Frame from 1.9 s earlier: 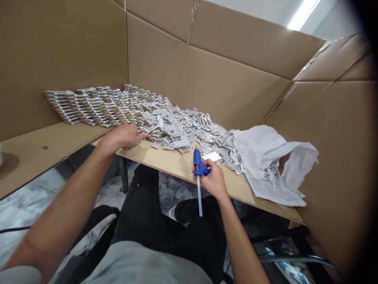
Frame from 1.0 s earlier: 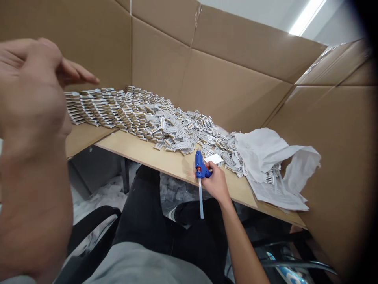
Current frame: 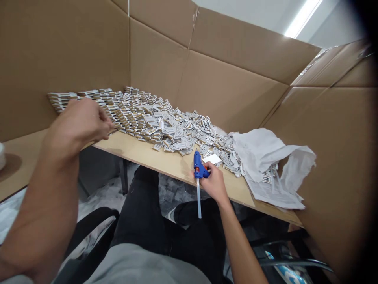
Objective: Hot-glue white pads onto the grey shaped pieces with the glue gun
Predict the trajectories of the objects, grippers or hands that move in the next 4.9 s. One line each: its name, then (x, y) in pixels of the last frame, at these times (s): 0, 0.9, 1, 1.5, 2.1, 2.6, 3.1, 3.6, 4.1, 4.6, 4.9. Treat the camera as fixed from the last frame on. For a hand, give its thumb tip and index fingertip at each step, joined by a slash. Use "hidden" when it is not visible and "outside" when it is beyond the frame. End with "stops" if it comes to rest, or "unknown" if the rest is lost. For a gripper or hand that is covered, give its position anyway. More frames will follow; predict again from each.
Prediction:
blue hot glue gun: (199, 166) (199, 164) (199, 163) (198, 163) (199, 163) (198, 162) (205, 161) (217, 156) (217, 157) (216, 157) (197, 164)
right hand: (198, 174)/(202, 173) (197, 172)/(201, 171) (198, 172)/(202, 171) (198, 172)/(202, 170) (198, 172)/(202, 169) (198, 172)/(201, 169) (202, 169)/(205, 168) (208, 162)/(211, 166) (207, 162)/(211, 166) (206, 164)/(209, 165) (200, 174)/(201, 168)

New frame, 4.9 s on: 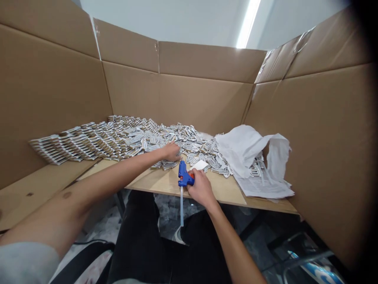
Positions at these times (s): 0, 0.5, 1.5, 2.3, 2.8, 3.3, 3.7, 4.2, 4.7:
blue hot glue gun: (184, 175) (193, 170) (198, 168) (193, 171) (197, 167) (193, 174) stops
left hand: (181, 157)/(177, 154) (183, 153)/(184, 152) (184, 181)/(182, 169) (187, 179)/(187, 180) (183, 168)/(180, 168) (181, 172)/(177, 166) stops
right hand: (189, 184)/(189, 178) (196, 180)/(197, 175) (187, 176)/(193, 175) (188, 178)/(189, 175) (188, 171)/(191, 172) (187, 179)/(192, 185) (187, 180)/(192, 184) (185, 180)/(192, 185) (186, 181)/(195, 186)

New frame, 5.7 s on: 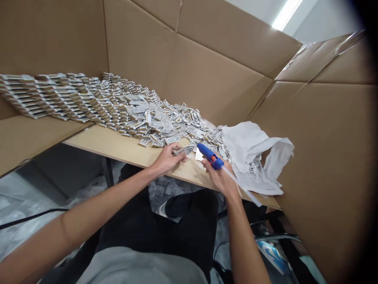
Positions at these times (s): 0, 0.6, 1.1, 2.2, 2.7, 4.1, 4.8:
blue hot glue gun: (210, 156) (200, 161) (201, 161) (206, 152) (201, 155) (202, 154) (204, 154)
right hand: (203, 159)/(207, 163) (194, 166)/(199, 168) (194, 165)/(199, 168) (197, 159)/(203, 160) (189, 160)/(196, 162) (192, 159)/(196, 160) (193, 158)/(196, 161)

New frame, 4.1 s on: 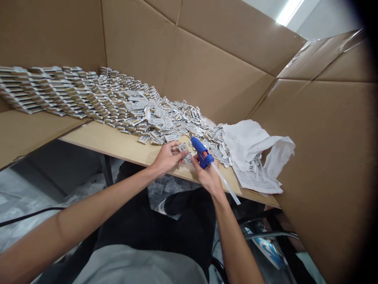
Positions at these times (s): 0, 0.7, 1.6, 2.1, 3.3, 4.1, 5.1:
left hand: (193, 151)/(184, 149) (192, 150)/(188, 153) (194, 153)/(190, 151) (194, 155)/(189, 153) (193, 156)/(189, 156) (191, 158)/(189, 152) (191, 150)/(187, 155)

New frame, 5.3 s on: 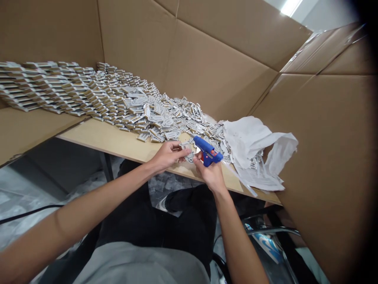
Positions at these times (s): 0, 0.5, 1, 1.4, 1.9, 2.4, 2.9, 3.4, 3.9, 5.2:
blue hot glue gun: (207, 151) (213, 149) (213, 149) (209, 150) (212, 150) (220, 148) (217, 150) (216, 150) (229, 148) (238, 147)
grey slotted shaped piece: (189, 151) (192, 149) (193, 150) (190, 149) (192, 147) (195, 147) (192, 149) (193, 153) (192, 151) (150, 89)
left hand: (194, 151)/(190, 152) (192, 151)/(194, 152) (191, 156)/(196, 152) (191, 153)/(194, 150) (194, 151)/(192, 154) (194, 151)/(190, 155) (196, 156)/(194, 142) (197, 160)/(194, 150) (197, 158)/(193, 148) (158, 91)/(150, 89)
right hand: (194, 156)/(199, 159) (199, 154)/(203, 157) (200, 153)/(203, 157) (199, 154)/(201, 155) (202, 153)/(202, 154) (204, 151)/(211, 154) (201, 153)/(209, 155) (201, 153)/(207, 157) (211, 148)/(216, 152) (223, 151)/(225, 156)

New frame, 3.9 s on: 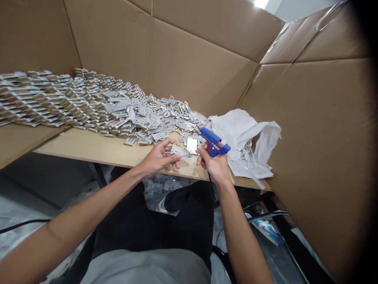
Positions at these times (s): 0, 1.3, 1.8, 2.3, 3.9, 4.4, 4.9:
blue hot glue gun: (214, 143) (222, 141) (231, 143) (202, 148) (203, 147) (202, 146) (200, 144)
grey slotted shaped piece: (178, 151) (132, 92) hidden hidden hidden hidden hidden
grey slotted shaped piece: hidden hidden hidden hidden (173, 145) (184, 148) (184, 142)
left hand: (183, 156)/(180, 147) (141, 93)/(132, 92) (178, 130)/(182, 127) unknown
right hand: (197, 146)/(203, 148) (208, 147)/(211, 151) (219, 146)/(220, 149) (203, 158)/(203, 153) (193, 151)/(194, 148) (193, 147)/(193, 146) (191, 145)/(191, 147)

